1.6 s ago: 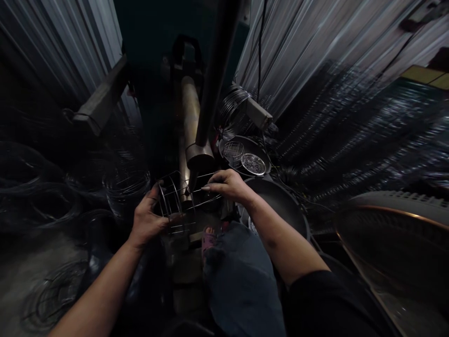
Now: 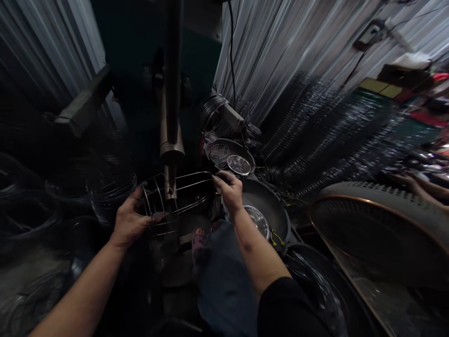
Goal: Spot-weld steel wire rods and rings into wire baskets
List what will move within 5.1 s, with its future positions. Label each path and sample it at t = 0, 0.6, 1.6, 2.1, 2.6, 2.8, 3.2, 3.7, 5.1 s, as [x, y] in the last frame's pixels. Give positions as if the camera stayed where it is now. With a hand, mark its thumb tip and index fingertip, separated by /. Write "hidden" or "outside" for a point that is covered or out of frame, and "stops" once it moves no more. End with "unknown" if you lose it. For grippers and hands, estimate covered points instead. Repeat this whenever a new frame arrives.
steel wire basket with loop handle: [170, 200] [160, 273] [161, 275] [145, 263] [161, 241] [165, 228] [165, 218] [164, 208] [166, 199]
left hand: [165, 213]/[147, 185] [133, 311]/[135, 259] [150, 299]/[151, 267] [140, 284]/[121, 247] unknown
right hand: [211, 181]/[213, 179] [171, 244]/[173, 249] [152, 228]/[157, 233] [161, 253]/[160, 250] [186, 207]/[190, 209] [190, 197]/[194, 202] [185, 191]/[190, 194] [181, 179]/[187, 185] [182, 172]/[187, 180]

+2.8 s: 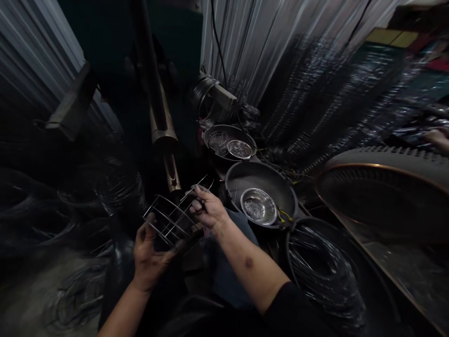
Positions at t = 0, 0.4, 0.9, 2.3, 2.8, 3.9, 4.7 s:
steel wire basket with loop handle: [172, 218] [171, 209] [168, 200] [169, 192] [167, 195] [165, 189] [157, 212]
left hand: [180, 240]/[153, 214] [178, 225]/[155, 201] [176, 216]/[152, 192] [179, 210]/[152, 185] [177, 211]/[153, 189] [176, 204]/[149, 185] [133, 230]/[121, 219]
right hand: [192, 186]/[196, 190] [185, 181]/[192, 183] [180, 170]/[187, 176] [180, 163]/[187, 170] [184, 166]/[191, 172] [175, 162]/[183, 166] [161, 215]/[168, 213]

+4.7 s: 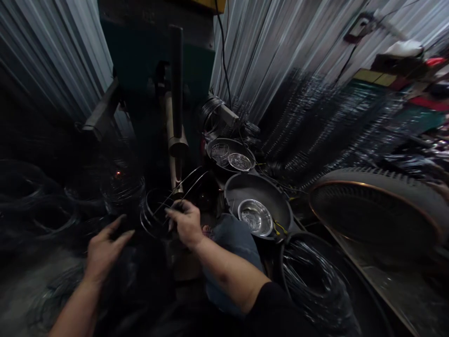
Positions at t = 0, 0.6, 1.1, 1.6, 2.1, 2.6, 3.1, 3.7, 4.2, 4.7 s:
steel wire basket with loop handle: [163, 208] [178, 268] [183, 297] [185, 279] [189, 260] [191, 261] [189, 253] [189, 255] [189, 252] [187, 241]
left hand: [138, 224]/[127, 214] [188, 246]/[186, 231] [169, 226]/[172, 208] [171, 200]/[175, 197] [168, 187]/[172, 184] [169, 187]/[174, 185] [162, 193]/[161, 188] [163, 193]/[162, 188] [163, 193]/[162, 188] [152, 258]/[158, 257]
right hand: [167, 210]/[172, 210] [188, 252]/[182, 238] [187, 211]/[182, 211] [190, 196]/[189, 196] [187, 185]/[184, 184] [192, 185]/[185, 182] [192, 183]/[191, 180] [193, 183]/[195, 181] [194, 183]/[197, 181] [205, 196]/[209, 195]

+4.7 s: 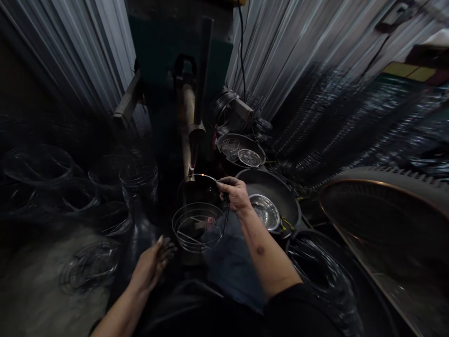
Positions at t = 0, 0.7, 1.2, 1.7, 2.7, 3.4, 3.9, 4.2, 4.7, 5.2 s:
steel wire basket with loop handle: [199, 221] [175, 232] [181, 226] [187, 220] [168, 203] [165, 182] [163, 184] [159, 185] [159, 186] [171, 220]
left hand: [165, 236]/[170, 236] [151, 235]/[154, 227] unknown
right hand: [217, 182]/[220, 182] [220, 204]/[220, 197] [253, 211]/[255, 212] [250, 211]/[247, 209] [199, 201]/[199, 205] [194, 172]/[194, 176] [192, 171]/[194, 176] [198, 163]/[201, 171] [196, 168]/[197, 173] [190, 240]/[187, 238]

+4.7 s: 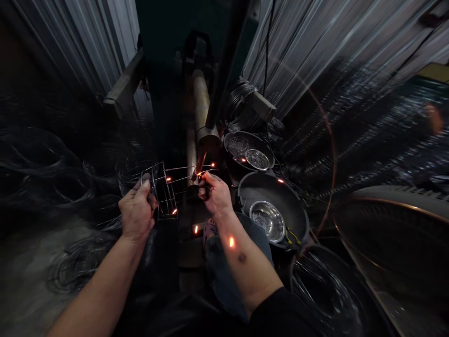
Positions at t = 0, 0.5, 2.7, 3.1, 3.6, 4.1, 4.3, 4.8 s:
steel wire basket with loop handle: [157, 192] [170, 231] [161, 224] [170, 218] [166, 232] [160, 219] [159, 210] [162, 200]
left hand: [151, 181]/[152, 178] [143, 275]/[153, 246] [159, 228]/[160, 222] [163, 229]/[164, 228] [153, 250]/[152, 248] [151, 236]/[148, 230] [150, 225]/[146, 220] [153, 207]/[149, 202]
right hand: [203, 173]/[203, 178] [191, 274]/[187, 267] unknown

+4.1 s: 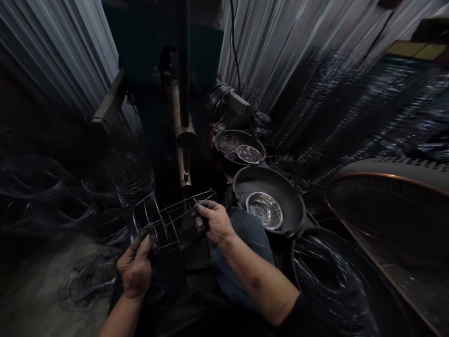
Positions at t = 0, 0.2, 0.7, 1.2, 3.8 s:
steel wire basket with loop handle: [160, 222] [159, 215] [160, 205] [156, 202] [86, 296]
left hand: [150, 237]/[148, 232] [149, 227]/[146, 223] [150, 210]/[146, 207] [147, 205]/[144, 204] [82, 332]/[70, 332]
right hand: [197, 205]/[199, 207] [194, 196]/[196, 199] [188, 180]/[192, 186] [187, 176]/[190, 182] [192, 257]/[191, 250]

